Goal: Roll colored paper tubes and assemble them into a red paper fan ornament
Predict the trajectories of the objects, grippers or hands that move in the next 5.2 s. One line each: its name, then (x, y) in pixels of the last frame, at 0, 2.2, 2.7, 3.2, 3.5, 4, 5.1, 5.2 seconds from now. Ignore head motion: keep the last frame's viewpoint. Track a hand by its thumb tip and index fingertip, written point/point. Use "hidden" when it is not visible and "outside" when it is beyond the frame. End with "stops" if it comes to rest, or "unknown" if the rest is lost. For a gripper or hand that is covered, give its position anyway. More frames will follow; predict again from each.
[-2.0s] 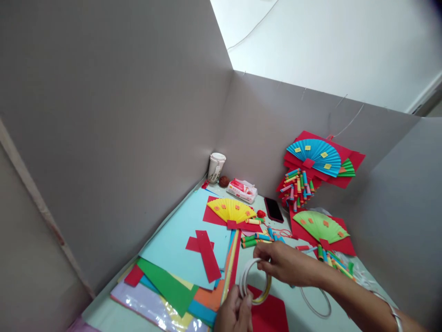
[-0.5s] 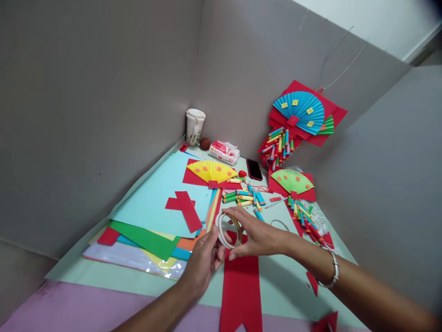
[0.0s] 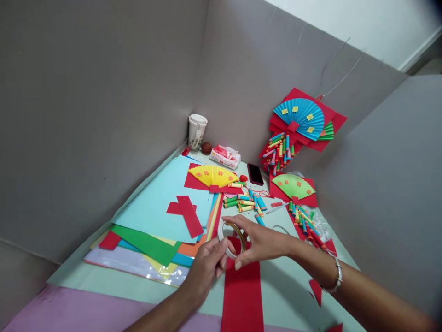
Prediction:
white tape roll: (232, 239) (197, 155) stops
left hand: (228, 237)/(232, 252) (233, 247)/(233, 259) (236, 250)/(234, 261) (235, 251)/(233, 263) stops
right hand: (238, 270)/(222, 219) (217, 161)/(220, 158) (225, 195)/(221, 193) (219, 192)/(217, 192) (216, 202)/(210, 203) (215, 200)/(208, 203) (180, 220)/(192, 209) (180, 220)/(192, 208)

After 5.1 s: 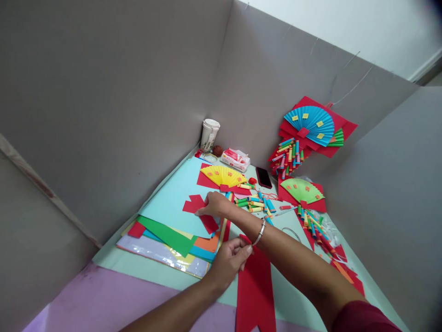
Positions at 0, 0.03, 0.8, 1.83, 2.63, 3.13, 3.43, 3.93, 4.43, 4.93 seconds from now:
long red paper strip: (205, 216) (205, 216) (229, 204) (257, 238) (261, 239) (256, 252) (255, 249) (256, 257) (255, 252) (251, 250)
short red paper strip: (191, 207) (191, 207) (216, 197) (256, 220) (261, 222) (255, 228) (249, 229) (250, 237) (250, 235) (247, 232)
left hand: (253, 246)/(248, 257) (253, 246)/(248, 257) (253, 243)/(250, 253) (256, 241)/(242, 234) (261, 243)/(251, 240) (256, 236)/(253, 236) (246, 229)/(241, 231) (246, 233)/(244, 232) (257, 243)/(249, 241) (254, 239)/(244, 235)
right hand: (196, 215)/(206, 205) (197, 215)/(206, 205) (228, 197)/(232, 198) (274, 226)/(271, 230) (268, 230)/(261, 235) (261, 233)/(258, 241) (265, 233)/(260, 239) (260, 236)/(257, 242) (261, 234)/(257, 237) (266, 233)/(263, 236)

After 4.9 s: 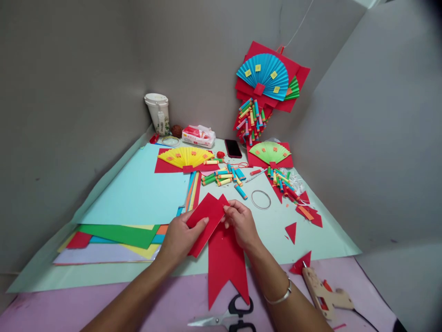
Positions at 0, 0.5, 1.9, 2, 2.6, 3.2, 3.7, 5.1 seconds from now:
long red paper strip: (209, 227) (210, 226) (210, 226) (210, 226) (208, 223) (200, 215) (206, 223) (201, 214)
short red paper strip: (202, 212) (203, 211) (203, 212) (203, 212) (199, 209) (189, 202) (199, 208) (191, 201)
left hand: (211, 216)/(207, 214) (210, 217)/(207, 213) (210, 218)/(208, 213) (209, 218)/(207, 213) (208, 215)/(207, 213) (199, 206)/(197, 209) (210, 215)/(209, 210) (202, 208)/(201, 208)
right hand: (225, 206)/(224, 209) (224, 206)/(224, 210) (224, 207)/(223, 211) (224, 207)/(224, 211) (222, 207)/(221, 215) (230, 210)/(232, 211) (237, 213)/(239, 213) (234, 214)/(237, 202)

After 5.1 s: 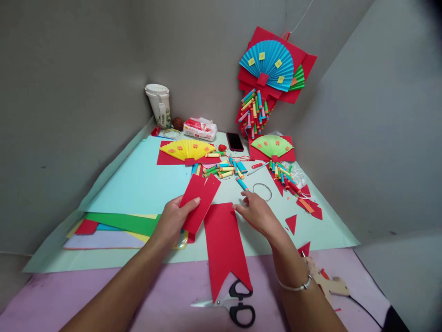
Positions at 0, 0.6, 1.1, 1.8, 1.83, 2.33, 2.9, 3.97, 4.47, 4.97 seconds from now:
long red paper strip: (202, 205) (213, 225) (211, 229) (210, 229) (210, 229) (210, 230) (207, 233) (215, 216) (214, 217) (212, 224)
short red paper strip: (192, 192) (206, 202) (208, 206) (207, 205) (207, 205) (207, 206) (205, 207) (207, 202) (209, 200) (214, 202)
left hand: (203, 198)/(202, 199) (215, 212)/(214, 212) (217, 216)/(215, 218) (216, 212)/(216, 213) (216, 212)/(216, 213) (217, 214)/(217, 215) (215, 212)/(216, 217) unknown
right hand: (235, 205)/(238, 194) (221, 204)/(223, 208) (219, 206)/(220, 210) (218, 205)/(217, 210) (218, 205)/(217, 210) (220, 202)/(220, 211) (218, 200)/(219, 210) (220, 197)/(222, 205) (222, 194)/(224, 205) (228, 196)/(228, 207)

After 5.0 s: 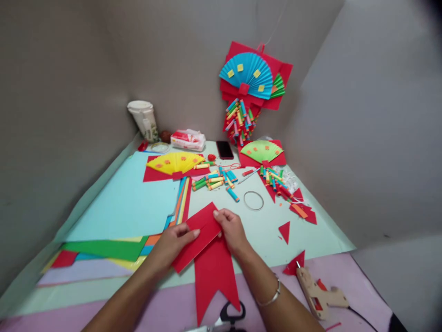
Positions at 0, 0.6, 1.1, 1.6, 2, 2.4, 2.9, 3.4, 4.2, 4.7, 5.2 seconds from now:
short red paper strip: (200, 221) (201, 220) (201, 219) (201, 219) (202, 218) (202, 218) (202, 218) (202, 218) (205, 216) (204, 217) (206, 213)
right hand: (214, 212)/(216, 224) (217, 213)/(218, 225) (219, 212)/(217, 224) stops

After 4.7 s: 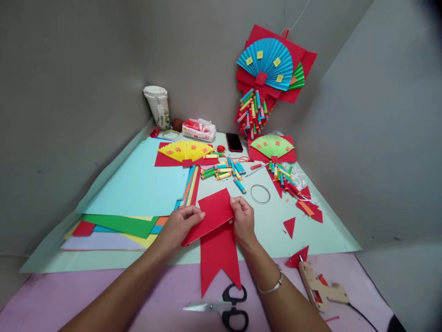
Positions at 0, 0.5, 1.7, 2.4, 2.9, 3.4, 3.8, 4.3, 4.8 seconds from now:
long red paper strip: (208, 223) (208, 222) (165, 184) (200, 203) (202, 207) (135, 182) (133, 188) stops
short red paper strip: (213, 202) (216, 198) (209, 201) (207, 205) (208, 205) (140, 178) (139, 185) stops
red swallowtail paper banner: (219, 245) (219, 245) (219, 245) (219, 245) (219, 245) (219, 245) (217, 242) (217, 240) (210, 244)
left hand: (208, 213)/(202, 219) (209, 213)/(204, 220) (161, 188)/(160, 180) (195, 202)/(195, 196) (201, 206)/(199, 204) (131, 183)/(129, 176) (193, 206)/(194, 195) (209, 226)/(211, 206) (203, 205)/(200, 200)
right hand: (233, 199)/(231, 209) (231, 198)/(228, 205) (224, 197)/(223, 206) (219, 199)/(219, 206) (216, 201)/(219, 207) (224, 206)/(226, 200) (221, 213)/(227, 203) (222, 208)/(227, 203) (223, 200)/(227, 204)

